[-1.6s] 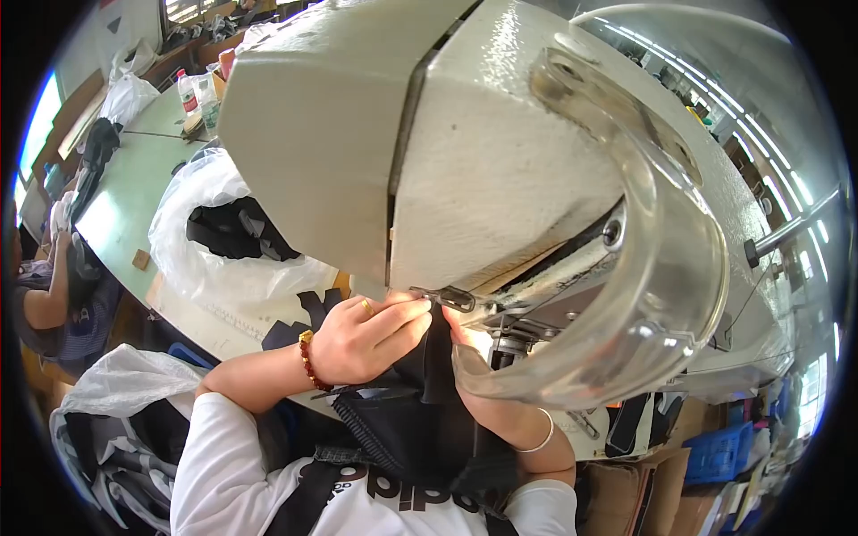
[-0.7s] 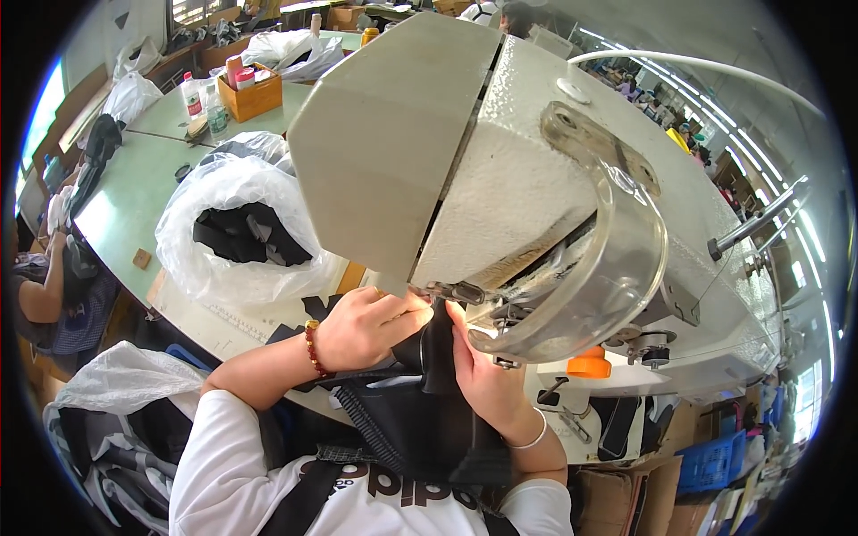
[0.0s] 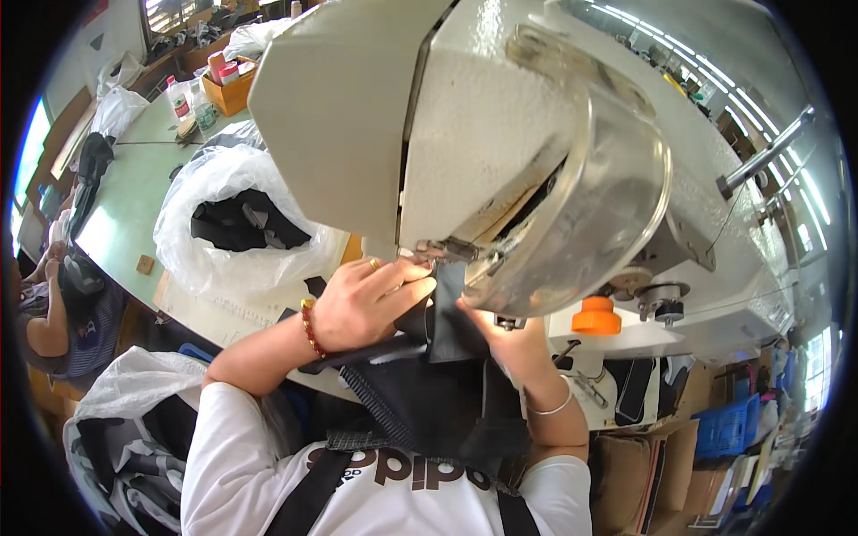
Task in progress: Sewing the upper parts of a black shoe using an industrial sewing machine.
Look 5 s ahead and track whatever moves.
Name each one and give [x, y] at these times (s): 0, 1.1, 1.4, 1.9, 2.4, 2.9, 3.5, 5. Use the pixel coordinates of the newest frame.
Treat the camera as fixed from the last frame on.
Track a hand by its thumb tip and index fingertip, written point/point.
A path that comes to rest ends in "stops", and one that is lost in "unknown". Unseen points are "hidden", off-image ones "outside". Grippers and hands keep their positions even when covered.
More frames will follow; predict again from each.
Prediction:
black shoe upper with ribbed edge: [436, 386] [424, 380] [411, 390] [419, 398] [427, 384] [417, 392] [415, 398] [456, 392]
dark gray fabric lining piece: [382, 348] [352, 318] [344, 343] [356, 396] [328, 300] [340, 263] [376, 385] [393, 417]
left hand: [408, 301]/[427, 282] [376, 329]/[384, 314] [369, 346]/[380, 338] [372, 287]/[373, 258] [395, 318]/[414, 314] [402, 324]/[407, 318] [382, 349]/[397, 341] [395, 362]/[395, 349]
right hand: [466, 307]/[472, 291] [453, 327]/[450, 315] [389, 369]/[381, 306] [398, 371]/[375, 354] [459, 328]/[458, 317] [443, 353]/[413, 330] [428, 358]/[410, 336] [475, 338]/[465, 320]

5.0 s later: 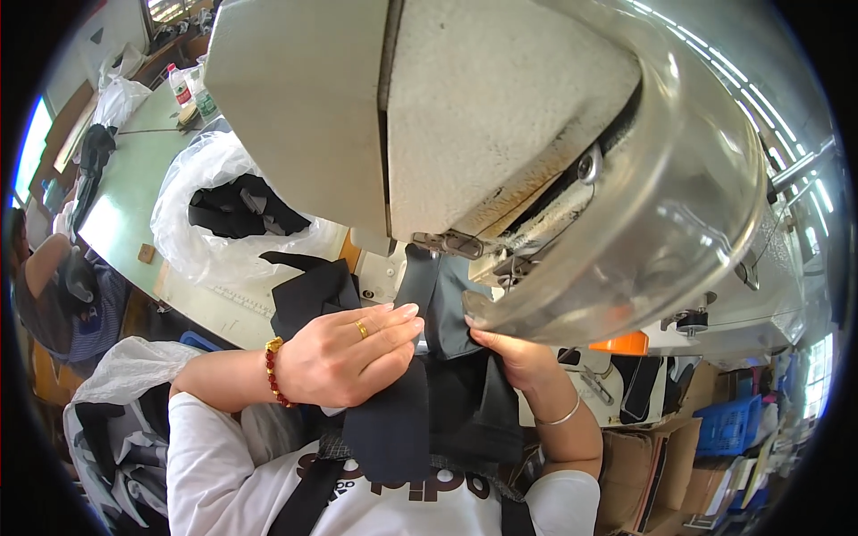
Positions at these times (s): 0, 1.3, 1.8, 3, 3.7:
black shoe upper with ribbed edge: [459, 389] [436, 377] [466, 412] [453, 403] [457, 383]
dark gray fabric lining piece: [391, 415] [345, 338] [404, 381] [380, 372] [383, 365]
left hand: [395, 357]/[394, 344] [387, 312]/[399, 294] [402, 329]/[414, 305] [381, 332]/[414, 292] [390, 334]/[412, 307]
right hand: [481, 331]/[470, 312] [506, 326]/[486, 288] [528, 307]/[472, 288] [487, 300]/[489, 287] [493, 314]/[486, 306]

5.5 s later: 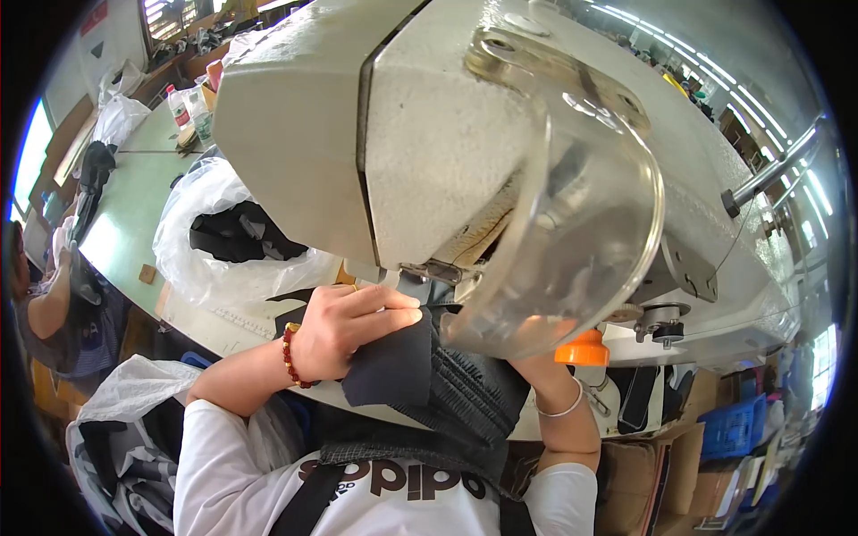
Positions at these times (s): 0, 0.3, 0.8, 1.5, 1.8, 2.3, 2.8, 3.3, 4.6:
black shoe upper with ribbed edge: [466, 385] [468, 386] [469, 380] [421, 359] [422, 360] [454, 387] [420, 354] [416, 346] [421, 355]
dark gray fabric lining piece: [393, 364] [395, 367] [403, 353] [349, 289] [355, 305] [400, 356] [397, 338] [355, 294] [388, 327]
left hand: [391, 343]/[412, 316] [391, 341]/[413, 317] [394, 322]/[419, 300] [395, 291]/[399, 277] [398, 309]/[408, 292] [397, 331]/[421, 309] [402, 326]/[422, 302] [392, 291]/[400, 282] [393, 331]/[411, 309]
right hand: [474, 330]/[481, 296] [477, 333]/[482, 311] [480, 326]/[478, 321] [462, 346]/[443, 313] [462, 343]/[446, 317] [462, 347]/[448, 320] [431, 402]/[451, 342] [434, 358]/[434, 340] [443, 357]/[444, 335]

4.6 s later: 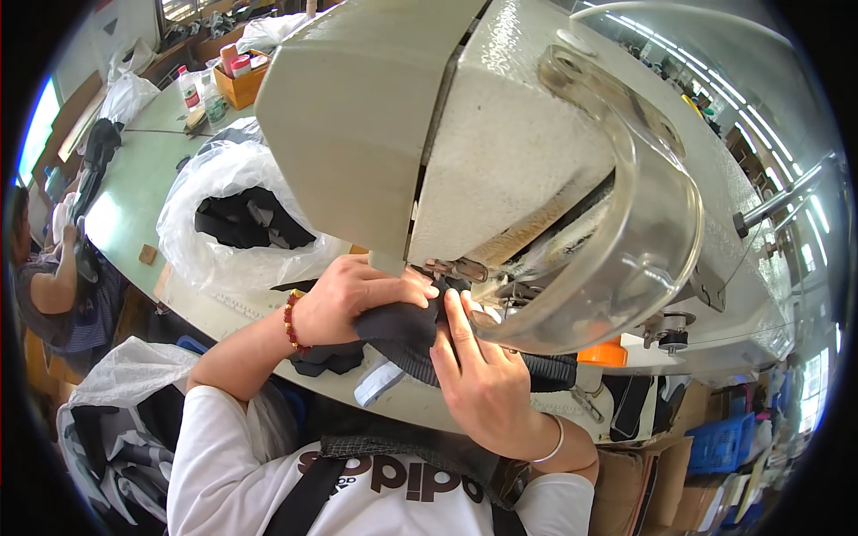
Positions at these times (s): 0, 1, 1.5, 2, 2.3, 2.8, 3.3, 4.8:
black shoe upper with ribbed edge: [426, 351] [427, 335] [425, 336] [419, 331] [420, 335] [441, 334] [445, 328] [452, 307]
dark gray fabric lining piece: [395, 322] [352, 266] [377, 286] [382, 285] [385, 303] [379, 292] [389, 307] [409, 326]
left hand: [400, 326]/[419, 304] [390, 282]/[402, 276] [383, 302]/[398, 295] [375, 298]/[411, 288] [386, 303]/[413, 292] [369, 302]/[403, 294] [374, 307]/[410, 296] [407, 337]/[417, 316]
right hand: [448, 354]/[450, 332] [475, 353]/[467, 337] [472, 350]/[464, 337] [466, 346]/[457, 323] [482, 350]/[455, 320] [518, 351]/[464, 324] [521, 345]/[470, 318] [440, 358]/[439, 347]

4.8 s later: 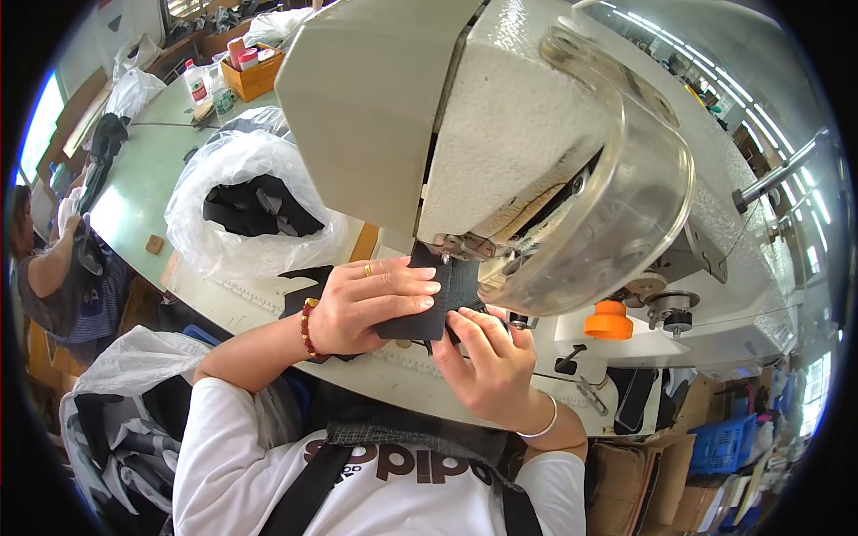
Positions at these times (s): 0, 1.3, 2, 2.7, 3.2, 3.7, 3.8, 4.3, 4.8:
black shoe upper with ribbed edge: [459, 292] [439, 318] [444, 316] [445, 293] [439, 287] [438, 286] [438, 286] [445, 286] [446, 282]
dark gray fabric lining piece: [416, 311] [412, 293] [424, 276] [413, 279] [389, 275] [387, 267] [388, 269] [418, 262] [419, 261]
left hand: [413, 322]/[424, 300] [388, 302]/[412, 300] [405, 326]/[413, 317] [408, 296]/[421, 292] [409, 280]/[424, 269] [411, 265]/[421, 257] [410, 267]/[420, 260] [405, 297]/[420, 295] [414, 307]/[423, 300]
right hand: [447, 344]/[445, 333] [463, 330]/[459, 322] [467, 325]/[455, 305] [474, 301]/[465, 278] [470, 305]/[457, 296] [467, 326]/[461, 294] [467, 326]/[462, 293] [464, 316]/[464, 314] [469, 311]/[465, 304]

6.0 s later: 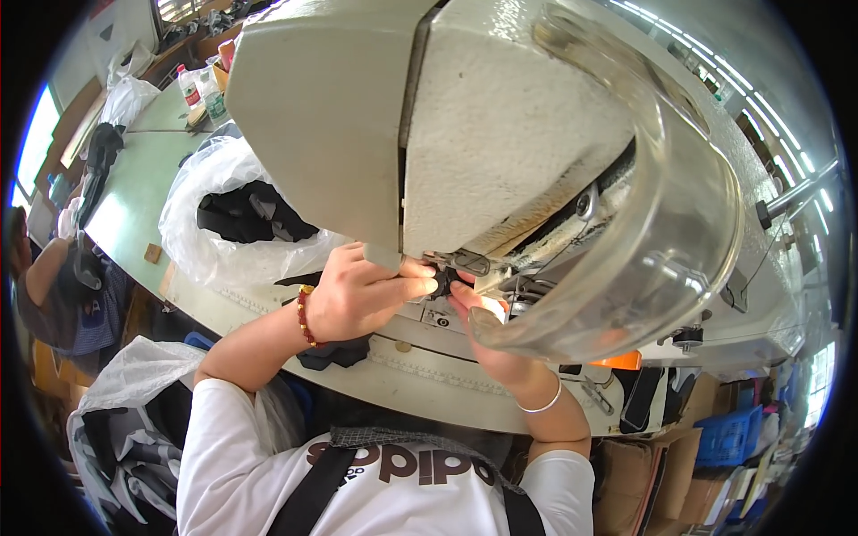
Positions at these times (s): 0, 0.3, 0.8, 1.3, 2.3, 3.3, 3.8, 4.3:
black shoe upper with ribbed edge: [445, 279] [444, 280] [447, 276] [438, 278] [442, 281] [443, 275] [498, 295] [562, 318]
left hand: [399, 292]/[423, 288] [404, 293]/[427, 287] [407, 290]/[427, 282] [405, 281]/[421, 273] [417, 278]/[416, 257] [414, 267]/[412, 250] [404, 265]/[413, 261] [405, 254]/[407, 257]
right hand: [492, 310]/[470, 287] [469, 299]/[462, 284] [470, 295]/[462, 272] [473, 312]/[462, 276] [515, 305]/[473, 270] [468, 323]/[465, 280] [475, 303]/[465, 285] [494, 322]/[500, 299]

